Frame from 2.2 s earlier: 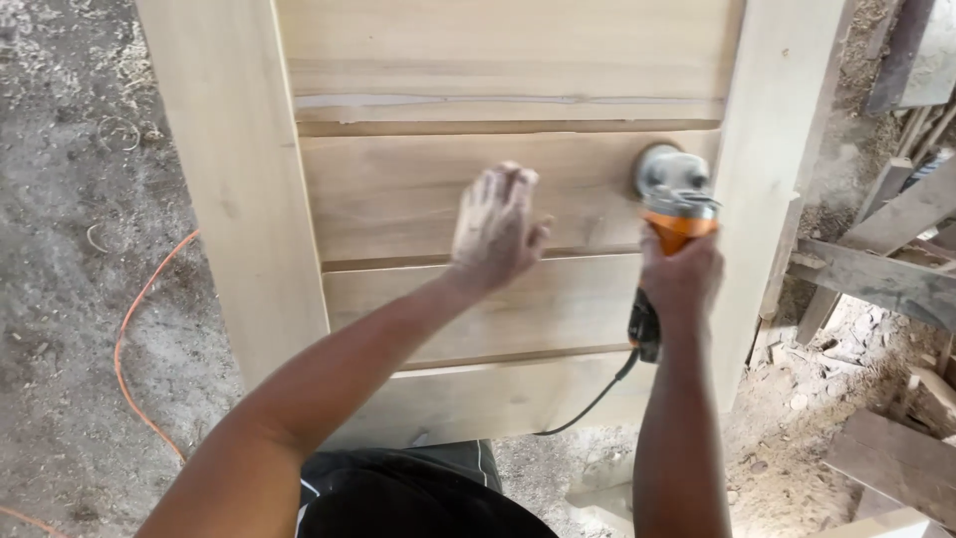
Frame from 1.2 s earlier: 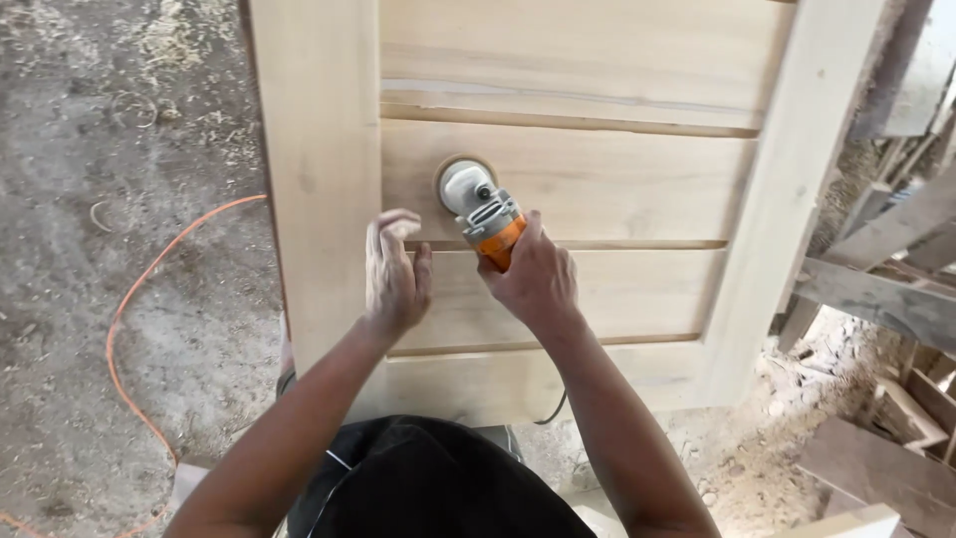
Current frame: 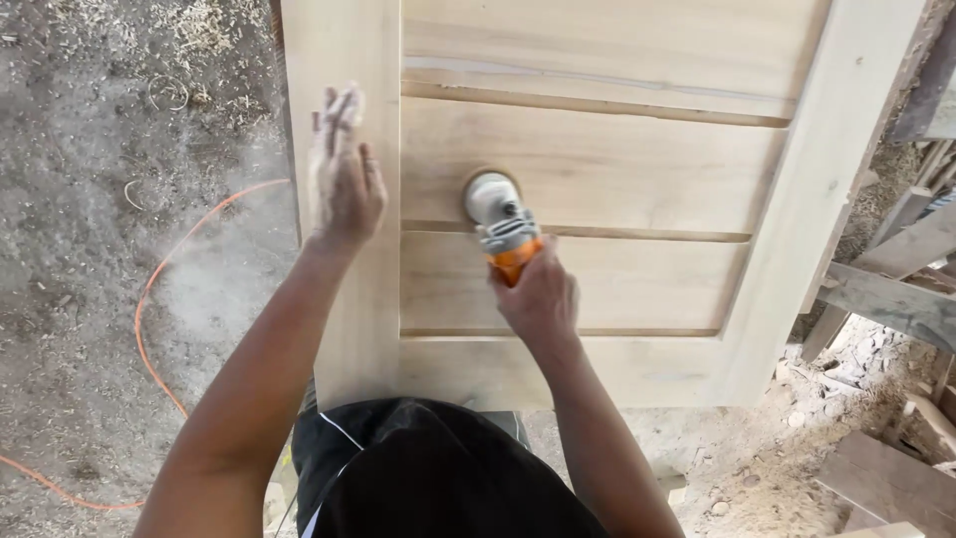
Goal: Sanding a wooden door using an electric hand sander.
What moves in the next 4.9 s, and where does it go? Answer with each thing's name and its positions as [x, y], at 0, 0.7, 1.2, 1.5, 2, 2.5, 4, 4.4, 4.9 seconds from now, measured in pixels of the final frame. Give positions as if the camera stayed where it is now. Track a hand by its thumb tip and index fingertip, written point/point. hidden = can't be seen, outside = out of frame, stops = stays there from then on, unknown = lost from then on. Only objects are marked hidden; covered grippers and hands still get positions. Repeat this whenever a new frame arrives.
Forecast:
orange and grey electric hand sander: [511, 250] [717, 256] [639, 211] [497, 222] [310, 505] hidden outside [449, 52] [456, 144]
black power cord: hidden [645, 396] [611, 385] [513, 402] outside [227, 302] outside outside outside
left hand: [370, 146]/[365, 97] [569, 191]/[522, 104] [473, 188]/[451, 125] [303, 212]/[277, 168] [167, 468]/[217, 441] outside outside outside outside
right hand: [495, 263]/[544, 243] [681, 259]/[724, 254] [613, 217]/[655, 220] [476, 239]/[527, 229] [329, 524]/[324, 447] unknown

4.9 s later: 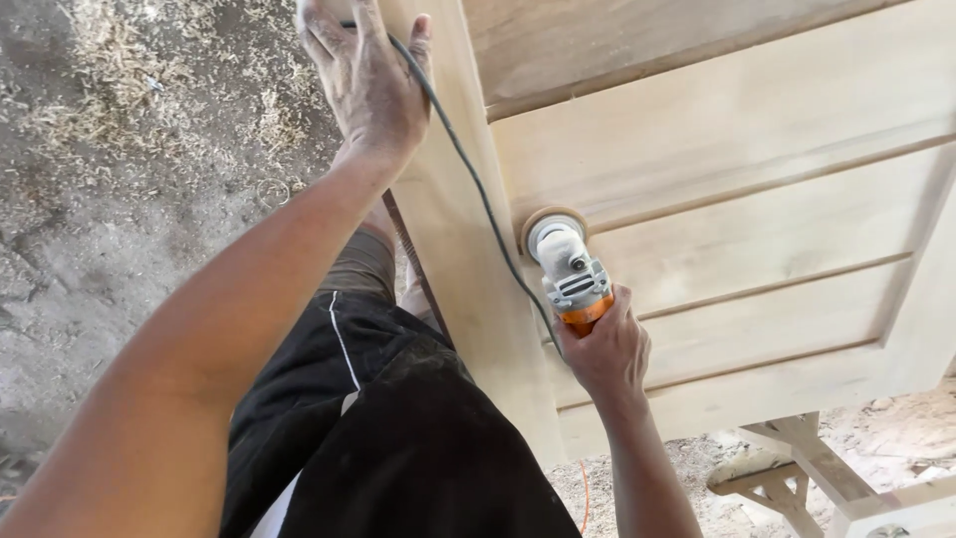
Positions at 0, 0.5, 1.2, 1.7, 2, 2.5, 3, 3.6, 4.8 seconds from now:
orange and grey electric hand sander: [581, 300] [612, 282] [860, 217] [945, 186] outside [923, 134] [660, 182] [709, 183] [954, 161]
black power cord: [485, 202] [494, 199] [556, 192] [556, 181] [558, 168] [531, 181] [459, 237] [506, 215] [550, 203]
left hand: [419, 23]/outside [408, 27]/outside [430, 33]/outside [419, 55]/outside [428, 45]/outside [399, 51]/outside [397, 79]/outside [411, 73]/outside [422, 66]/outside
right hand: [559, 313]/[612, 286] [589, 300]/[640, 270] [815, 212]/[882, 213] [911, 174]/outside [936, 112]/outside [879, 130]/[948, 132] [634, 193]/[707, 171] [672, 211]/[739, 176] [909, 161]/outside

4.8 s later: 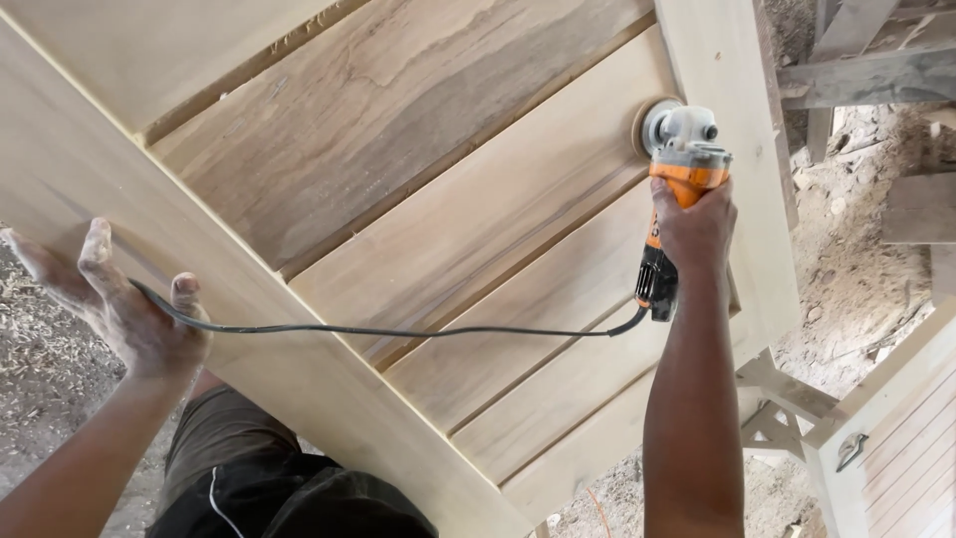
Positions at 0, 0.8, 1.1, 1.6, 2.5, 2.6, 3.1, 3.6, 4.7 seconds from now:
orange and grey electric hand sander: [686, 178] [439, 360] [448, 311] [491, 273] [412, 296] [376, 303] [320, 293] [236, 196] [349, 305]
black power cord: [381, 332] [285, 391] [293, 405] [313, 382] [286, 395] [280, 391] [257, 388] [219, 381] [247, 372]
left hand: [184, 280]/[104, 233] [156, 311]/[87, 239] [160, 308]/[92, 242] [162, 301]/[83, 240] [156, 305]/[61, 245] [160, 304]/[67, 244] [161, 301]/[73, 241] [159, 296]/[61, 242] [165, 295]/[69, 243]
right hand: [654, 189]/[699, 183] [441, 376]/[470, 327] [438, 345]/[469, 295] [471, 288]/[526, 247] [384, 316]/[434, 281] [355, 328]/[402, 289] [294, 320]/[336, 275] [212, 236]/[254, 193] [341, 344]/[366, 287]

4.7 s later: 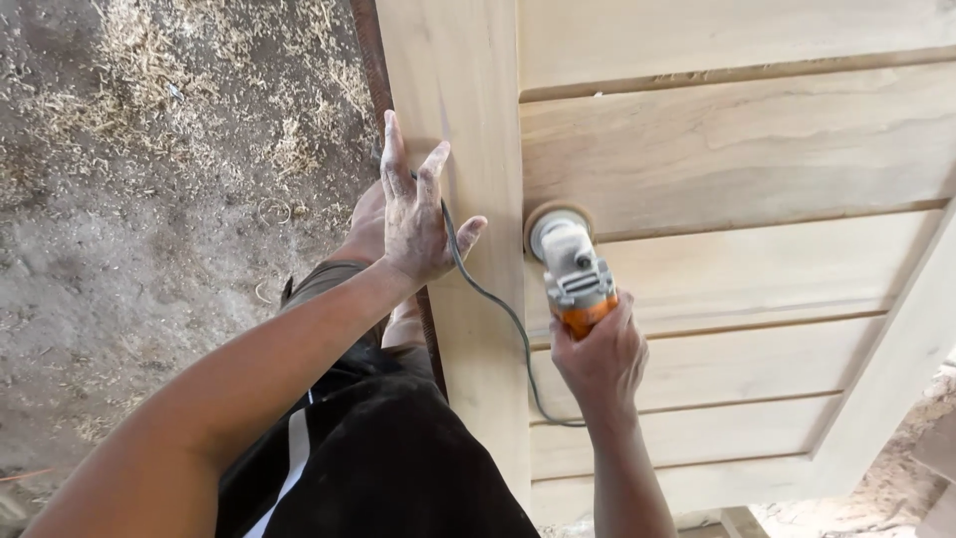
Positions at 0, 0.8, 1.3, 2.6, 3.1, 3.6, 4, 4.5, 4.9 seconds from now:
orange and grey electric hand sander: [583, 299] [703, 198] [890, 171] [911, 266] [720, 277] [663, 256] [836, 191] [695, 187] [919, 159]
black power cord: [512, 317] [520, 309] [608, 312] [611, 320] [542, 354] [523, 352] [572, 336] [545, 320] [617, 308]
left hand: [488, 226]/[441, 146] [510, 222]/[492, 138] [555, 227]/[571, 158] [549, 248]/[574, 179] [537, 263]/[550, 165] [535, 258]/[542, 150] [541, 255]/[546, 144] [548, 253]/[551, 142] [553, 250]/[554, 139]
right hand: [556, 323]/[608, 294] [668, 218]/[735, 189] [843, 176]/[913, 168] [879, 255]/[928, 259] [688, 282]/[744, 280] [632, 280]/[694, 253] [787, 200]/[854, 200] [669, 214]/[735, 174] [864, 173]/[938, 166]

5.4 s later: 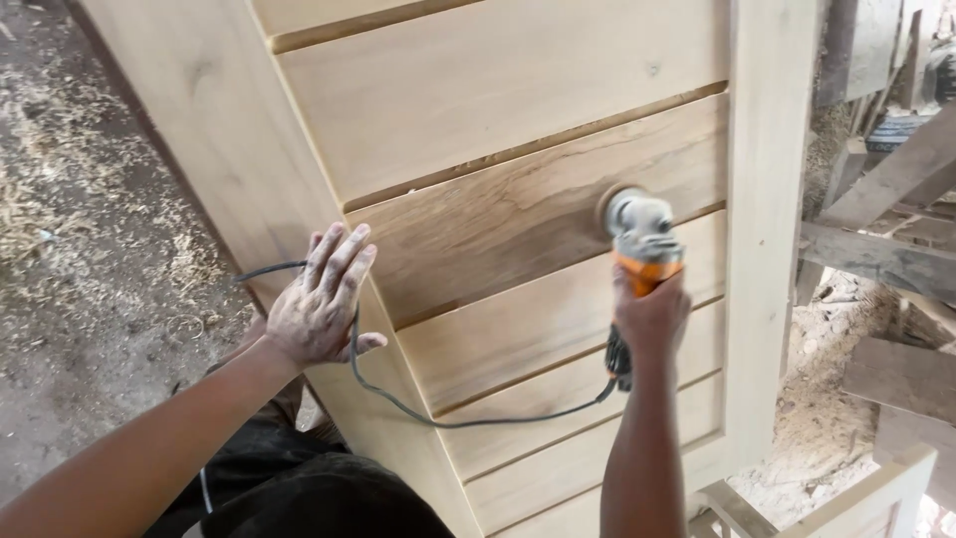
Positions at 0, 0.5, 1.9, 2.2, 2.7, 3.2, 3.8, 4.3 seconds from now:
orange and grey electric hand sander: [648, 266] [447, 274] [485, 184] [525, 178] [681, 127] [729, 88] [643, 73] [418, 129]
black power cord: [433, 423] [310, 439] [319, 340] [335, 248] [418, 197] [419, 198] [384, 213] [279, 243]
left hand: [391, 340]/[367, 247] [366, 347]/[359, 265] [295, 246]/[274, 154] [241, 106]/[196, 32] [270, 89]/[208, 25] [273, 102]/[209, 39] [261, 106]/[202, 34] [250, 107]/[191, 26]
right hand: [621, 266]/[665, 260] [416, 294]/[463, 270] [466, 199]/[520, 166] [500, 204]/[555, 161] [646, 135]/[693, 122] [697, 94]/[747, 90] [608, 85]/[678, 64] [404, 153]/[455, 107]

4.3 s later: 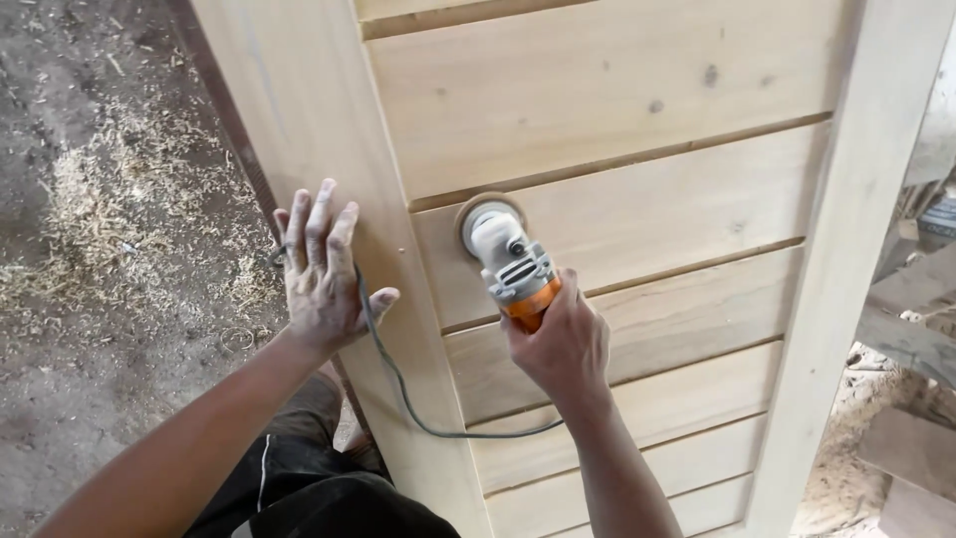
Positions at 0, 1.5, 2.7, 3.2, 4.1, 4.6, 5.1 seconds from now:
orange and grey electric hand sander: [524, 290] [633, 262] [788, 233] [804, 263] [509, 328] [608, 319] [685, 298]
black power cord: [411, 411] [441, 391] [522, 340] [518, 342] [406, 403] [453, 380] [488, 365]
right hand: [510, 310]/[560, 275] [596, 276]/[649, 257] [748, 242]/[819, 232] [772, 260]/[822, 263] [496, 352]/[537, 307] [581, 339]/[638, 297] [652, 308]/[703, 291]

